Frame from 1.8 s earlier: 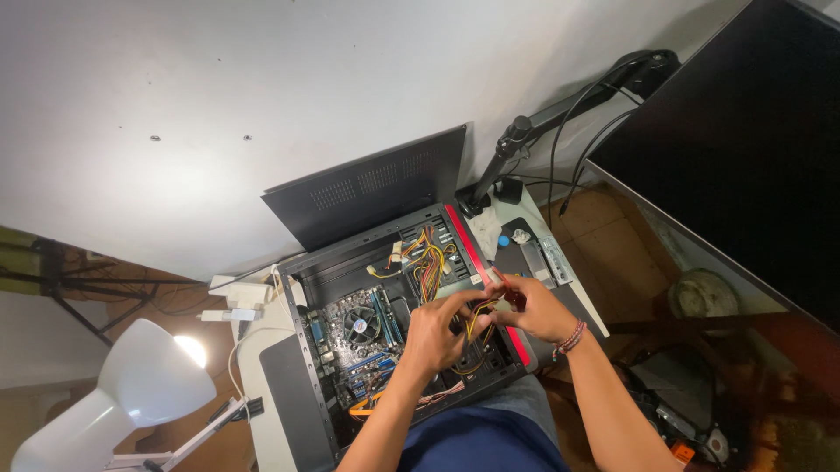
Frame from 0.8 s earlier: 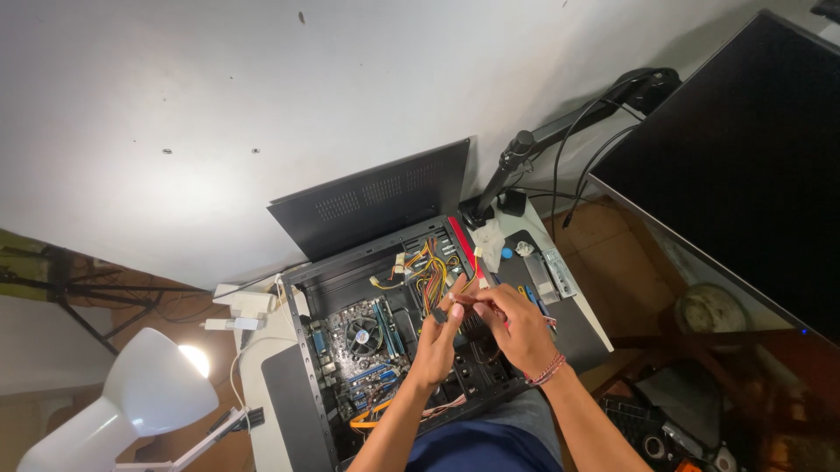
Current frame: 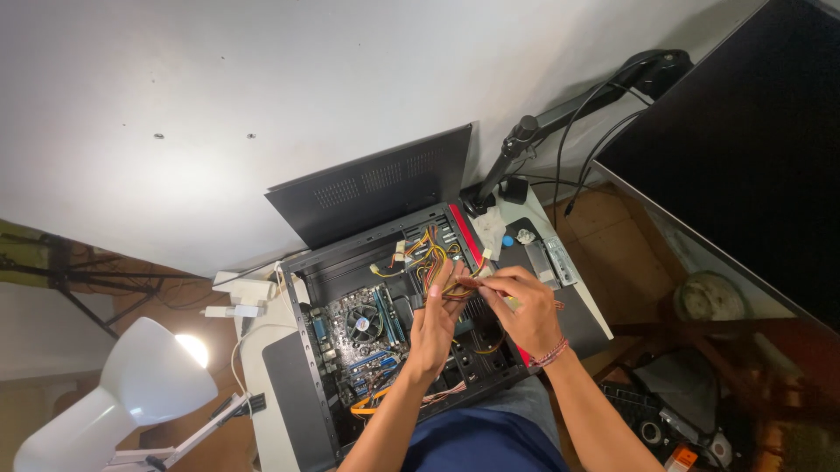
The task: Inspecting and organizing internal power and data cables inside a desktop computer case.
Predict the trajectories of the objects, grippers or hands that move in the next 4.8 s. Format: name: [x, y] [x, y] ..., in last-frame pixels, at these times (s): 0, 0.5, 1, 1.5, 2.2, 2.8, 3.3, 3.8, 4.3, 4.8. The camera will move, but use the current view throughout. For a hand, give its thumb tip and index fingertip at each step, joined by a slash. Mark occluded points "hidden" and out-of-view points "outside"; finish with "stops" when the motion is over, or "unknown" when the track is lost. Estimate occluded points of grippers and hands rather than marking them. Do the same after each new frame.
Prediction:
red-handled toothbrush: [513, 292] [517, 287] [522, 278] [519, 274] [527, 268] [514, 284] [517, 289] [517, 290] [516, 284] [523, 278]
left hand: [434, 287]/[450, 262] [433, 287]/[451, 263] [432, 284]/[455, 263] [437, 286]/[459, 265] [429, 287]/[418, 263] [482, 289]/[478, 274] [478, 295]/[477, 292] [476, 295]/[474, 291] [471, 292]/[474, 283] [470, 290]/[476, 283]
right hand: [482, 290]/[482, 279] [495, 278]/[494, 267] [507, 272]/[506, 265] [517, 260]/[494, 260] [509, 272]/[501, 265] [510, 279]/[485, 273] [499, 271]/[517, 298] [490, 275]/[504, 297] [489, 274]/[497, 289] [490, 278]/[505, 289]

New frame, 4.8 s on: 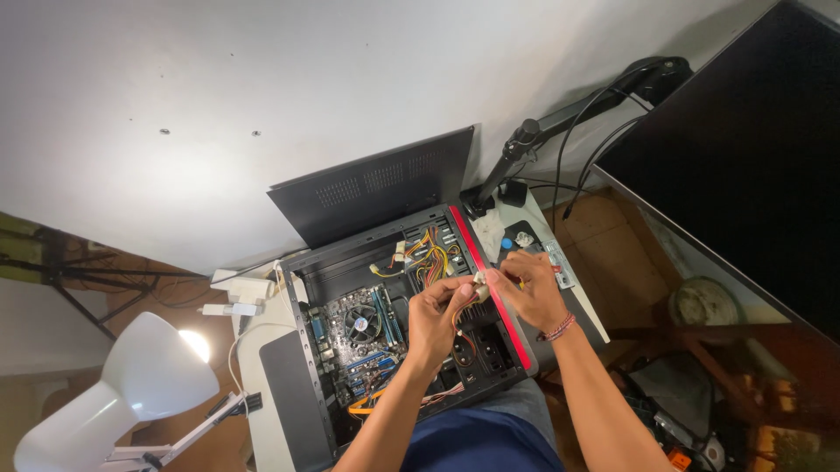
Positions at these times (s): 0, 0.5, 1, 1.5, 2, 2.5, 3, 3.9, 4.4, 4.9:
red-handled toothbrush: [521, 277] [524, 277] [535, 276] [540, 273] [536, 273] [518, 288] [514, 287] [517, 296] [510, 301] [507, 299]
left hand: [469, 288]/[474, 281] [469, 289]/[472, 283] [490, 303]/[475, 292] [478, 294]/[465, 290] [473, 291]/[462, 286] [475, 290]/[459, 285] [477, 293]/[459, 289] [477, 302]/[467, 274] [484, 298]/[479, 282] [480, 295]/[474, 280]
right hand: [489, 276]/[503, 287] [488, 264]/[501, 280] [493, 286]/[526, 296] [488, 284]/[520, 293] [488, 281]/[520, 293] [504, 273]/[507, 303] [501, 271]/[498, 305] [486, 299]/[488, 295] [511, 276]/[501, 309] [507, 272]/[488, 303]

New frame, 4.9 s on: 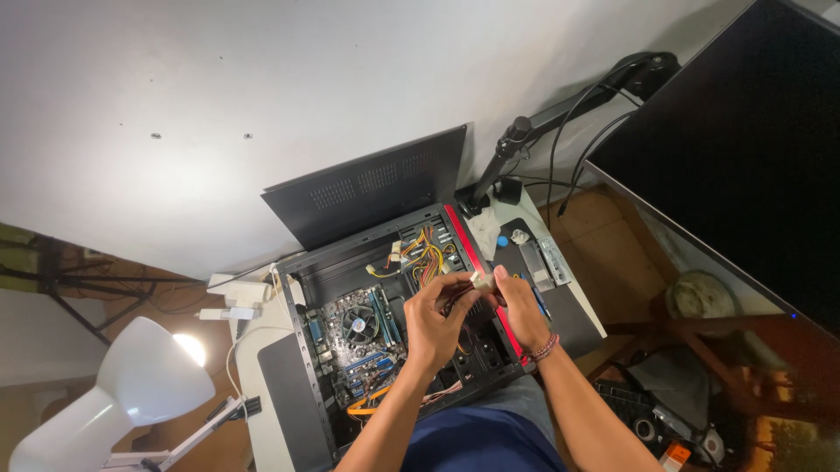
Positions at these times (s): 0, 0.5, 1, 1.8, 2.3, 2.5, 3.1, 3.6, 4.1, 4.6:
red-handled toothbrush: [501, 296] [503, 290] [514, 286] [493, 287] [499, 290] [500, 286] [493, 276] [465, 259] [442, 237] [478, 239]
power cable with small white Molex connectors: [471, 286] [471, 283] [463, 278] [465, 274] [473, 285] [475, 286] [389, 271] [377, 290] [384, 266] [394, 259]
multicolored cable bundle with 24-pin connector: [425, 258] [425, 258] [425, 258] [425, 258] [425, 258] [425, 258] [425, 258] [425, 258] [431, 249] [454, 225]
left hand: [474, 292]/[468, 278] [477, 291]/[469, 276] [467, 288]/[459, 270] [466, 290]/[458, 269] [477, 293]/[470, 278] [479, 294]/[472, 281] [388, 275]/[381, 273] [368, 301]/[363, 303] [375, 279]/[369, 273] [447, 249]/[442, 244]
right hand: [501, 269]/[483, 301] [498, 267]/[490, 300] [483, 276]/[500, 293] [473, 278]/[478, 288] [489, 273]/[501, 309] [490, 267]/[487, 307] [466, 290]/[489, 278] [446, 263]/[460, 263] [437, 252]/[440, 244] [461, 243]/[455, 234]

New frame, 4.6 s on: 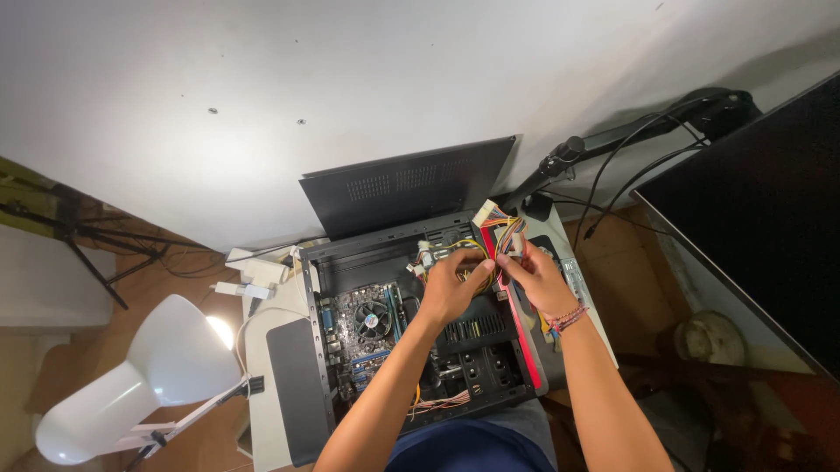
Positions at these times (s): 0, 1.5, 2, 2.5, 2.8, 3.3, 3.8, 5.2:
red-handled toothbrush: [518, 257] [532, 300] [528, 286] [519, 285] [519, 282] [527, 277] [537, 278] [549, 276]
multicolored cable bundle with 24-pin connector: [500, 240] [495, 244] [483, 238] [478, 239] [477, 239] [477, 240] [482, 245] [509, 238]
left hand: [489, 264]/[482, 256] [469, 298]/[477, 277] [465, 299]/[478, 268] [460, 300]/[477, 266] [466, 295]/[479, 264] [465, 299]/[475, 265] [464, 306]/[485, 277] [505, 282]/[498, 249]
right hand: [501, 259]/[495, 248] [491, 286]/[500, 295] [484, 282]/[500, 290] [473, 286]/[486, 285] [475, 286]/[492, 290] [485, 266]/[501, 278] [499, 263]/[512, 280] [527, 260]/[512, 263]

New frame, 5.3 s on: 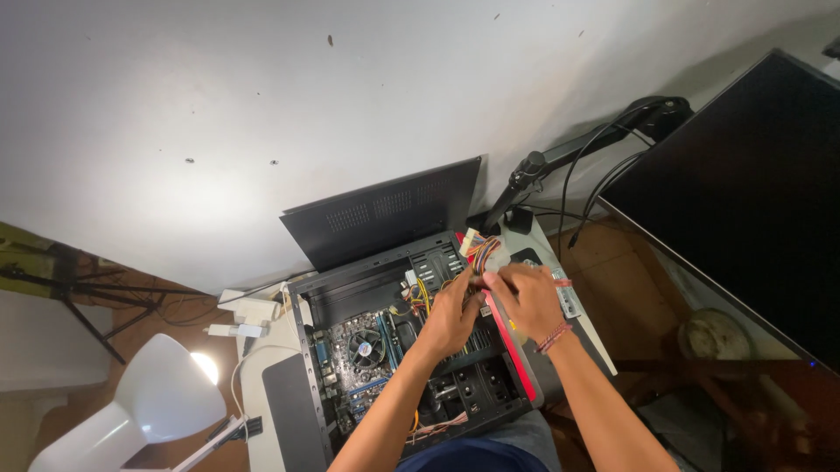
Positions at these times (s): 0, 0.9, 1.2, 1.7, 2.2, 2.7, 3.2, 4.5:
red-handled toothbrush: [525, 282] [518, 277] [527, 272] [525, 276] [525, 268] [518, 287] [526, 275] [565, 278]
multicolored cable bundle with 24-pin connector: [482, 257] [480, 256] [482, 255] [483, 257] [485, 261] [493, 266] [496, 266] [531, 287]
left hand: [479, 299]/[472, 266] [477, 291]/[481, 275] [476, 292]/[480, 281] [477, 294]/[483, 269] [482, 298]/[488, 287] [488, 295]/[474, 297] [487, 295]/[474, 297] [503, 323]/[491, 314]
right hand: [491, 276]/[499, 289] [472, 283]/[490, 285] [484, 271]/[501, 280] [487, 279]/[501, 284] [518, 266]/[521, 270] [502, 288]/[506, 299] [509, 277]/[522, 289] [539, 282]/[533, 269]

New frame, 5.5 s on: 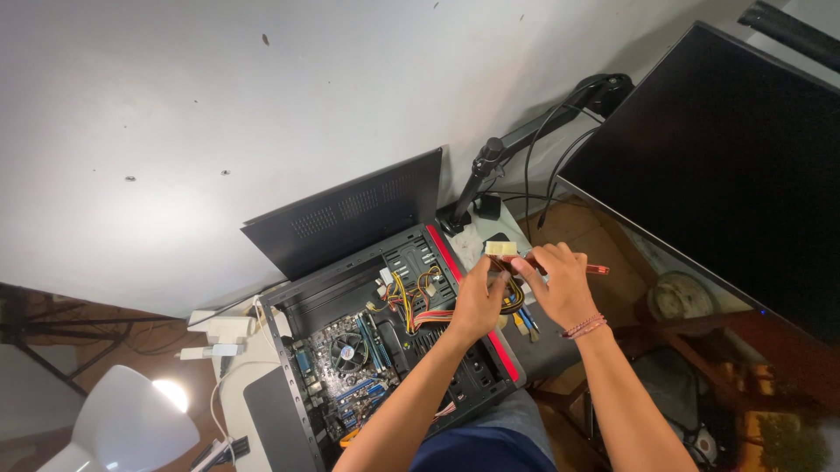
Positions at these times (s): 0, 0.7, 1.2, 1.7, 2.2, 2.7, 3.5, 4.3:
red-handled toothbrush: [558, 265] [560, 260] [578, 269] [583, 270] [573, 271] [566, 266] stops
multicolored cable bundle with 24-pin connector: [505, 278] [501, 278] [516, 291] [519, 292] [518, 293] [515, 288] [513, 283] [517, 274]
left hand: [505, 275]/[502, 268] [503, 274]/[504, 261] [520, 274]/[518, 271] [523, 276]/[522, 270] [525, 278]/[520, 270] [518, 276]/[516, 269] [513, 273]/[511, 263] [517, 282]/[512, 262]
right hand: [516, 264]/[528, 268] [518, 255]/[531, 260] [527, 253]/[555, 280] [533, 256]/[559, 279] [526, 258]/[555, 269] [517, 264]/[549, 264] [515, 256]/[545, 261] [515, 263]/[539, 263]

